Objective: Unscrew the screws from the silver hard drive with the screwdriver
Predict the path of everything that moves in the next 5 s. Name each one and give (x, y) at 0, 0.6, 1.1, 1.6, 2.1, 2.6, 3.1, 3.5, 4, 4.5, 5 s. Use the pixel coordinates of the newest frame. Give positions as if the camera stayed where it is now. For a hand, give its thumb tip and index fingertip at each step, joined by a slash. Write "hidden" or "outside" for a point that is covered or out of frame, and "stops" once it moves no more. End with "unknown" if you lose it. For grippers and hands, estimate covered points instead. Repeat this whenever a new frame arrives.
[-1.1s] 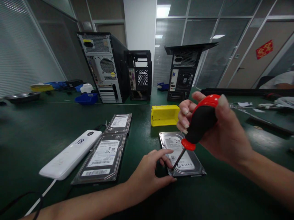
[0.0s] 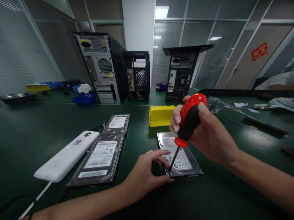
red and black screwdriver: (185, 130) (184, 129) (181, 132) (177, 131) (176, 129) (176, 126) (178, 126) (178, 126) (181, 128) stops
right hand: (198, 104)/(184, 106) (187, 111)/(182, 110) (186, 118)/(174, 99) (181, 100)/(177, 104) (178, 95)/(175, 101) (190, 92)/(168, 101) (177, 100)/(172, 102) (170, 111)/(172, 112) (188, 101)/(173, 101) (195, 90)/(170, 101) (195, 89)/(172, 106)

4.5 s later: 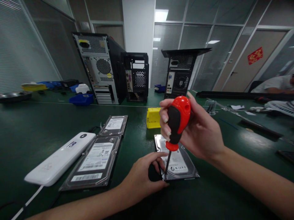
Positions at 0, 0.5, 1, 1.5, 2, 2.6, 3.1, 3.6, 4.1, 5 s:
red and black screwdriver: (175, 133) (176, 133) (179, 132) (175, 130) (177, 132) (177, 129) (183, 130) (190, 135) (192, 136) (188, 136)
right hand: (191, 93)/(165, 104) (191, 93)/(167, 109) (190, 95)/(174, 108) (187, 97)/(169, 106) (190, 93)/(176, 110) (189, 92)/(175, 108) (204, 83)/(186, 100) unknown

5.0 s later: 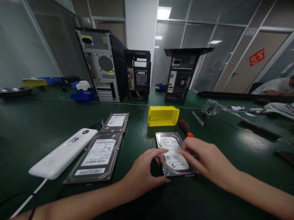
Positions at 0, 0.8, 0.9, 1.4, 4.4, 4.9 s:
left hand: (168, 183)/(168, 152) (168, 181)/(161, 142) (168, 181)/(161, 142) (167, 183)/(161, 142) (167, 183)/(164, 145) (167, 184)/(164, 146)
right hand: (180, 152)/(183, 152) (170, 174)/(163, 166) (172, 175)/(164, 168) (174, 176)/(168, 175) (215, 178)/(201, 173) unknown

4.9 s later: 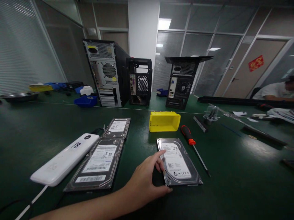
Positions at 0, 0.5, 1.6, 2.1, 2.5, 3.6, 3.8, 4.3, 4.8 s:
silver hard drive: (178, 161) (178, 161) (178, 161) (178, 161) (178, 161) (169, 153) stops
left hand: (169, 193)/(165, 152) (170, 194)/(166, 152) (170, 196)/(167, 153) (171, 196)/(167, 153) (171, 194)/(167, 153) (164, 178)/(164, 150) (162, 176)/(163, 148) (159, 174)/(157, 143) (159, 175)/(158, 143)

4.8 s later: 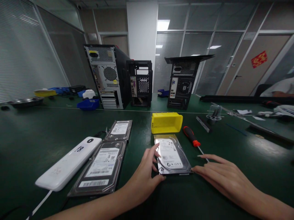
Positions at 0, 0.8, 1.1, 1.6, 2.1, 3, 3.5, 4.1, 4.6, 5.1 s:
red and black screwdriver: (195, 142) (195, 142) (194, 142) (203, 128) (201, 125) (201, 127) (202, 126) (201, 126) (201, 127) (201, 129)
left hand: (162, 178)/(160, 145) (164, 179)/(162, 146) (166, 181)/(164, 148) (163, 178)/(164, 147) (163, 178)/(164, 148) (164, 175)/(163, 148) (164, 174)/(163, 148) (165, 175)/(163, 148) (166, 175)/(165, 149) (167, 178)/(168, 152)
right hand: (205, 174)/(192, 170) (206, 156)/(199, 148) (189, 138)/(195, 130) (197, 115)/(196, 119) (197, 114)/(199, 106) (197, 116)/(197, 107) (197, 115)/(198, 105) (196, 117)/(198, 106) (197, 119)/(197, 105) (198, 121)/(197, 103)

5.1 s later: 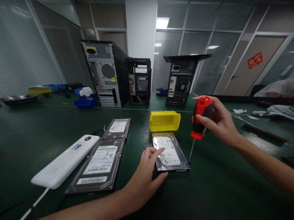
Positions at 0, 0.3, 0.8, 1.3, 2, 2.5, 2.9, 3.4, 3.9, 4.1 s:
red and black screwdriver: (198, 126) (199, 128) (211, 119) (213, 124) (211, 126) (220, 126) (204, 123) (200, 125) stops
left hand: (164, 175)/(166, 150) (163, 175)/(166, 150) (170, 175)/(170, 155) (186, 190)/(182, 179) (183, 187)/(180, 182) (183, 190)/(180, 178) (180, 183)/(177, 182) (179, 180)/(177, 181) stops
right hand: (195, 119)/(195, 102) (196, 119)/(196, 101) (210, 106)/(213, 92) (216, 105)/(216, 91) (215, 109)/(217, 91) (219, 111)/(228, 87) (197, 114)/(204, 99) (194, 117)/(200, 101) (192, 120)/(198, 102) (192, 121)/(199, 104)

